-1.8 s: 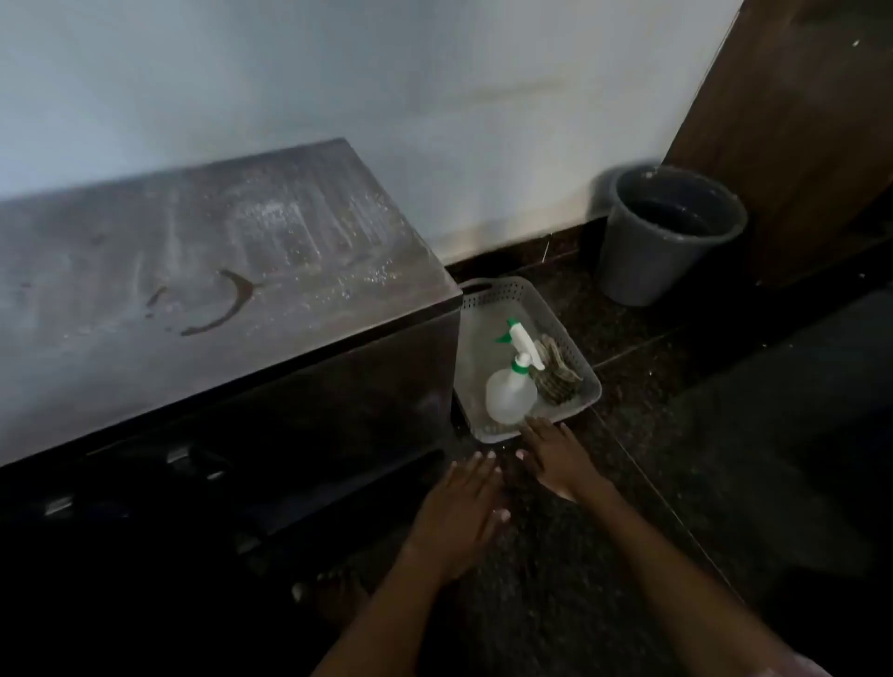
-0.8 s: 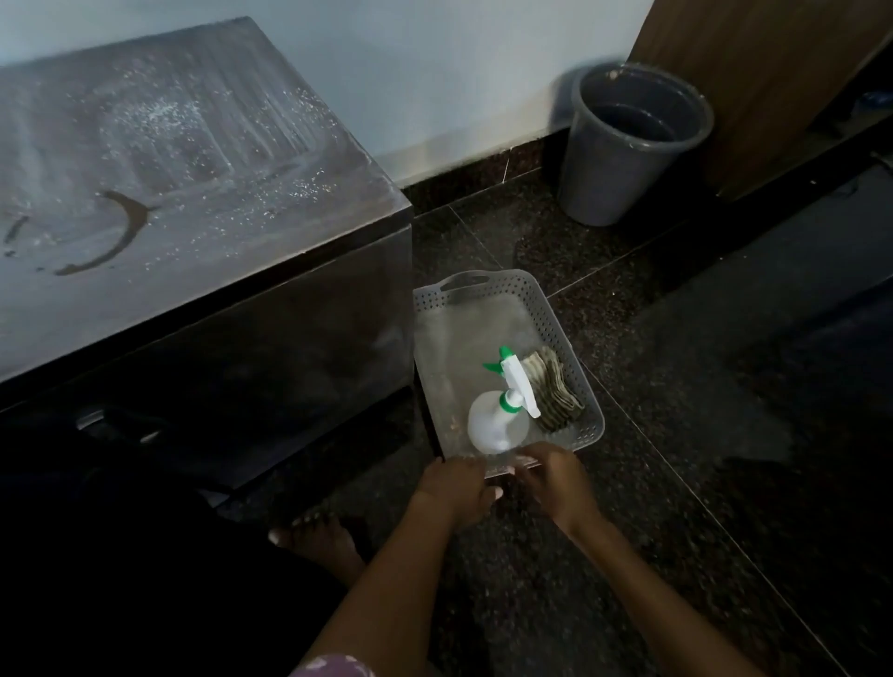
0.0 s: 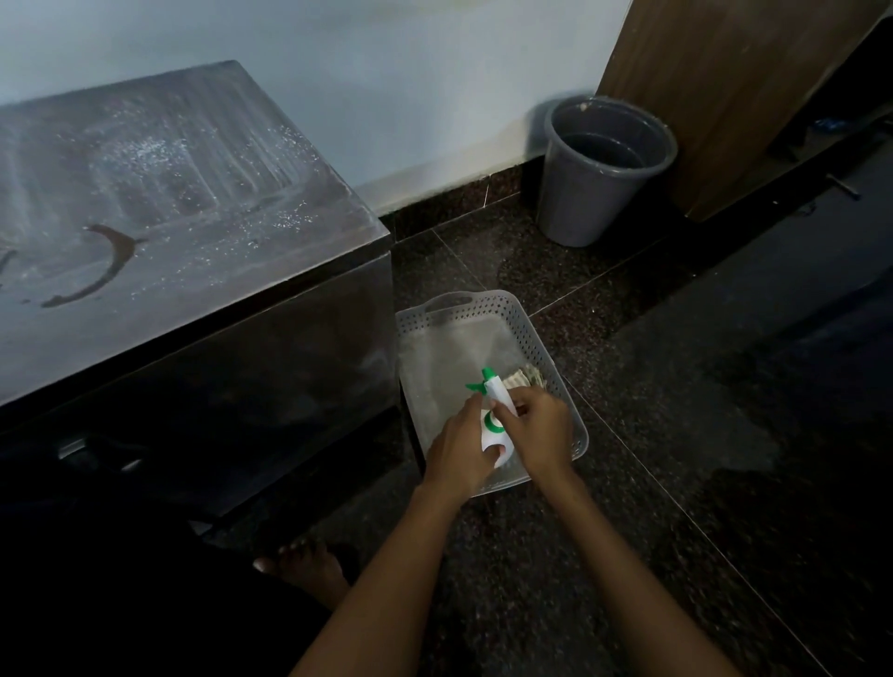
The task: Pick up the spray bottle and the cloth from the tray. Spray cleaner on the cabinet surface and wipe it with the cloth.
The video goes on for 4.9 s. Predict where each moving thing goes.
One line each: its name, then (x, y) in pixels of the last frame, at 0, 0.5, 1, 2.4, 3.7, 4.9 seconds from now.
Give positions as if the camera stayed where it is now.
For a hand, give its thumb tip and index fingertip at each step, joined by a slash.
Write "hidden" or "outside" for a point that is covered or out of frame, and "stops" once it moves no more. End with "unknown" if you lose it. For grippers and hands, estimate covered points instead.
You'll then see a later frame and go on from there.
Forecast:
white spray bottle with green trigger: (491, 433) (489, 433) (469, 414) (434, 483) hidden hidden
checked olive cloth: (527, 382) (527, 382) (527, 382) (511, 404) hidden hidden
left hand: (500, 441)/(478, 388) (515, 434)/(462, 362) (495, 384)/(456, 337) (466, 390)/(438, 368) unknown
right hand: (494, 400)/(498, 400) (490, 402)/(494, 398) (481, 387)/(484, 382) (528, 406)/(519, 384) outside outside

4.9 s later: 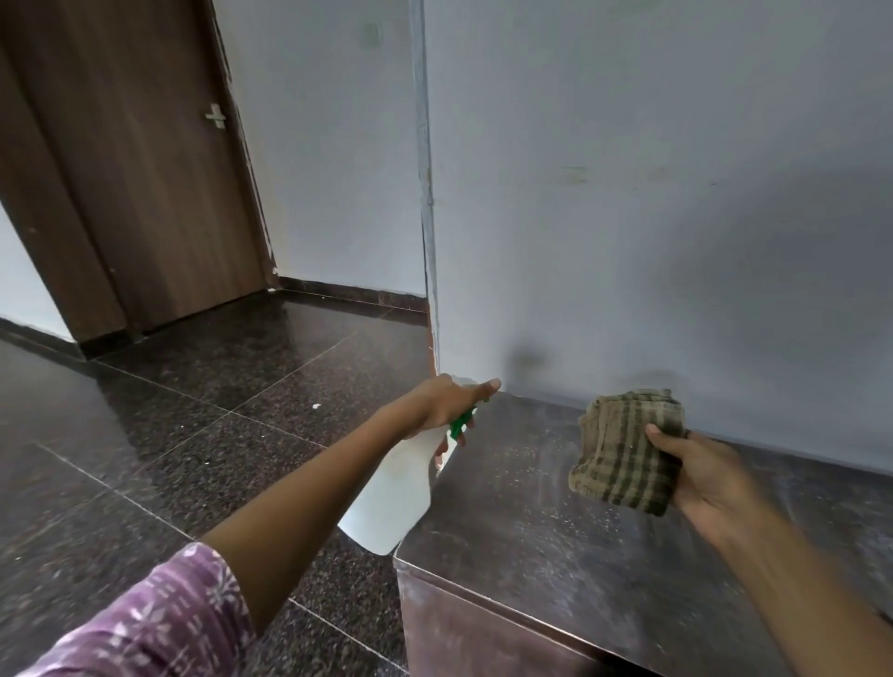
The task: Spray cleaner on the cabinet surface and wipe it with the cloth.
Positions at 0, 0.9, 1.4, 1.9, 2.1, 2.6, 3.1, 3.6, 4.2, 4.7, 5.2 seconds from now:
white spray bottle with green trigger: (400, 483) (417, 459) (418, 467) (486, 468) (505, 472) (463, 502) (368, 524) (325, 591) (438, 612) (337, 657) outside
checked olive cloth: (629, 451) (675, 450) (706, 452) (771, 465) (806, 472) (795, 479) (700, 469) (685, 478) (773, 500) (758, 512) (724, 510)
left hand: (499, 376)/(484, 407) (516, 355)/(498, 389) (520, 361)/(506, 397) (596, 369)/(564, 403) (624, 373)/(592, 407) (583, 414)/(542, 435) (474, 408)/(438, 450) (464, 454)/(419, 493) (600, 491)/(546, 500) (508, 499)/(461, 530) (450, 519)/(400, 567)
right hand: (642, 434)/(633, 423) (688, 436)/(680, 422) (719, 437)/(711, 423) (784, 448)/(778, 432) (817, 452)/(813, 435) (809, 452)/(805, 440) (714, 445)/(705, 432) (697, 454)/(689, 442) (790, 472)/(782, 457) (772, 488)/(762, 471) (737, 486)/(728, 468)

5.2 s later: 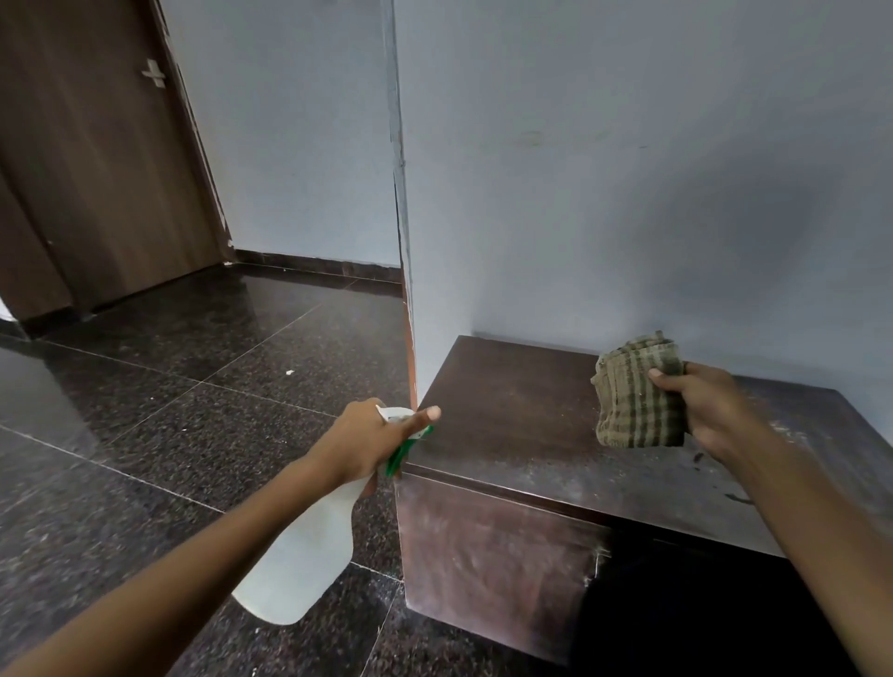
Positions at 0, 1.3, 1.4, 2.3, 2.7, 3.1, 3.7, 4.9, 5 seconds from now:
white spray bottle with green trigger: (314, 536) (331, 504) (329, 509) (324, 530) (338, 531) (360, 512) (375, 490) (393, 451) (395, 451)
checked olive cloth: (639, 394) (490, 379) (492, 380) (453, 441) (493, 431) (515, 378) (479, 397) (492, 352) (523, 356)
left hand: (437, 408)/(399, 451) (378, 359)/(369, 415) (380, 365)/(371, 420) (392, 379)/(376, 439) (401, 384)/(388, 443) (425, 368)/(414, 426) (439, 355)/(421, 415) (462, 323)/(439, 381) (462, 326)/(443, 382)
right hand: (649, 375)/(644, 367) (463, 381)/(455, 357) (457, 392)/(448, 362) (426, 477)/(391, 461) (455, 463)/(425, 437) (491, 383)/(486, 357) (437, 403)/(422, 383) (469, 346)/(471, 330) (503, 346)/(511, 330)

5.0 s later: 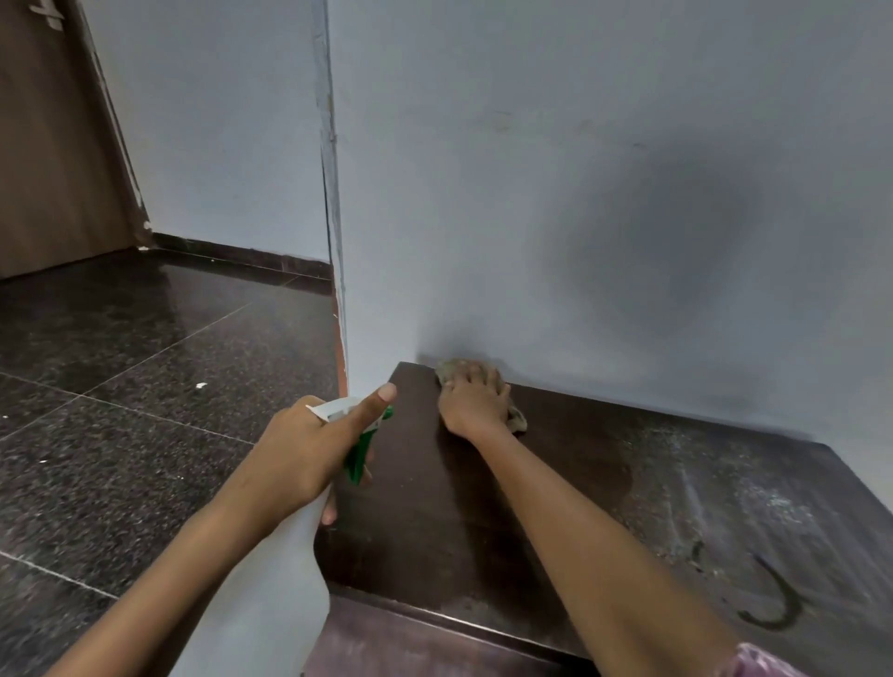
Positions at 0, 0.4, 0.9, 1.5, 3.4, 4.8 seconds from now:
white spray bottle with green trigger: (271, 584) (255, 603) (240, 629) (316, 639) outside outside
checked olive cloth: (479, 394) (446, 437) (427, 383) (565, 431) (560, 493) (542, 591)
left hand: (392, 377)/(365, 451) (383, 392)/(358, 465) (370, 411)/(345, 483) (450, 413)/(423, 468) (391, 481)/(374, 534) (364, 528)/(348, 553)
right hand: (454, 382)/(464, 359) (408, 436)/(410, 394) (402, 374)/(409, 349) (532, 423)/(535, 392) (522, 490)/(525, 445) (505, 611)/(505, 525)

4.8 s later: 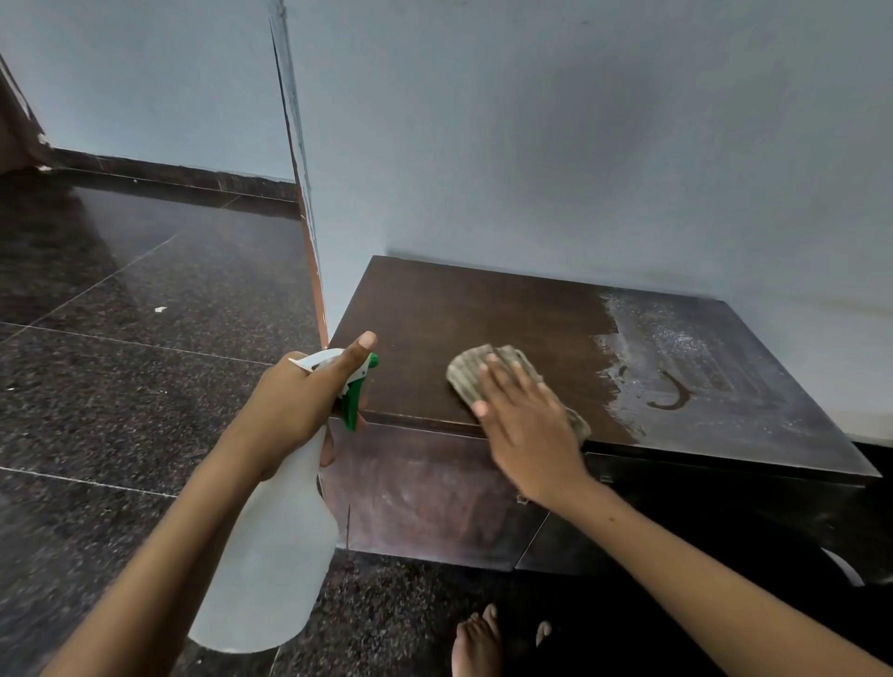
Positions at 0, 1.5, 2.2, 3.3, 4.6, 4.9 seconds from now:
white spray bottle with green trigger: (276, 528) (335, 511) (401, 479) (429, 469) (492, 376) (509, 349)
checked olive cloth: (511, 391) (561, 366) (634, 385) (566, 363) (608, 355) (616, 351)
left hand: (381, 334)/(361, 381) (428, 311)/(409, 371) (507, 297)/(486, 347) (549, 288)/(499, 338) (624, 238)/(587, 302) (641, 231)/(616, 280)
right hand: (485, 401)/(481, 355) (547, 355)/(551, 339) (606, 383)/(620, 347) (549, 381)/(536, 340) (583, 374)/(585, 329) (590, 362)/(579, 315)

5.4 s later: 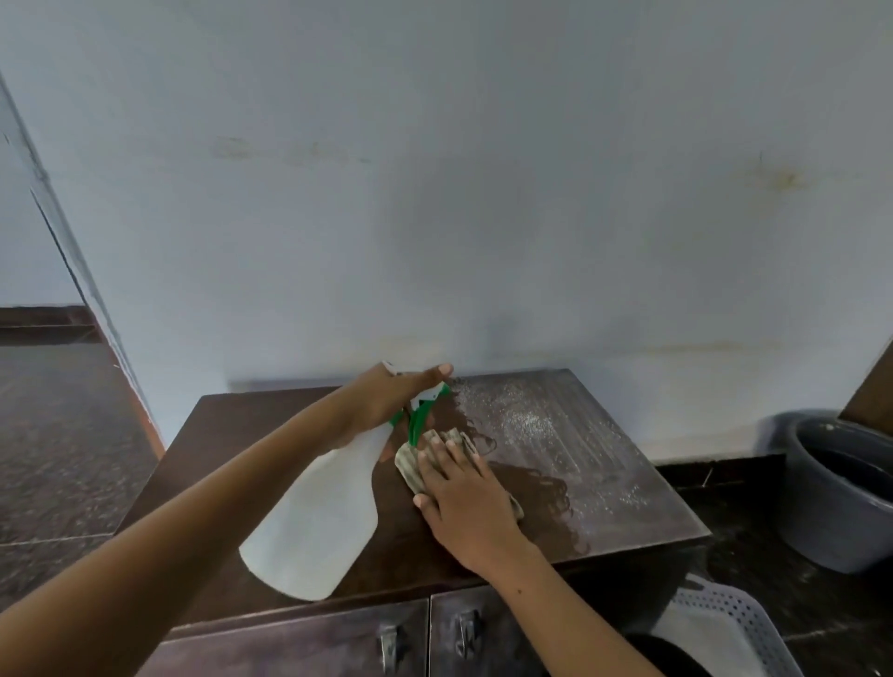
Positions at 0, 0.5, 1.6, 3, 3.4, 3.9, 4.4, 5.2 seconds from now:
white spray bottle with green trigger: (324, 503) (317, 507) (316, 486) (326, 471) (344, 470) (341, 477) (301, 518) (271, 570)
checked olive cloth: (449, 469) (444, 482) (440, 481) (474, 457) (479, 462) (446, 474) (448, 442) (450, 443)
left hand: (450, 359)/(453, 379) (455, 371)/(442, 412) (460, 379)/(411, 415) (437, 351)/(394, 397) (468, 359)/(426, 393) (505, 386)/(428, 408) (435, 367)/(373, 419) (399, 371)/(354, 448)
right hand: (415, 484)/(419, 438) (425, 491)/(404, 456) (423, 495)/(404, 461) (481, 439)/(457, 432) (492, 443)/(469, 438) (451, 462)/(431, 454) (430, 450)/(421, 414) (423, 451)/(422, 415)

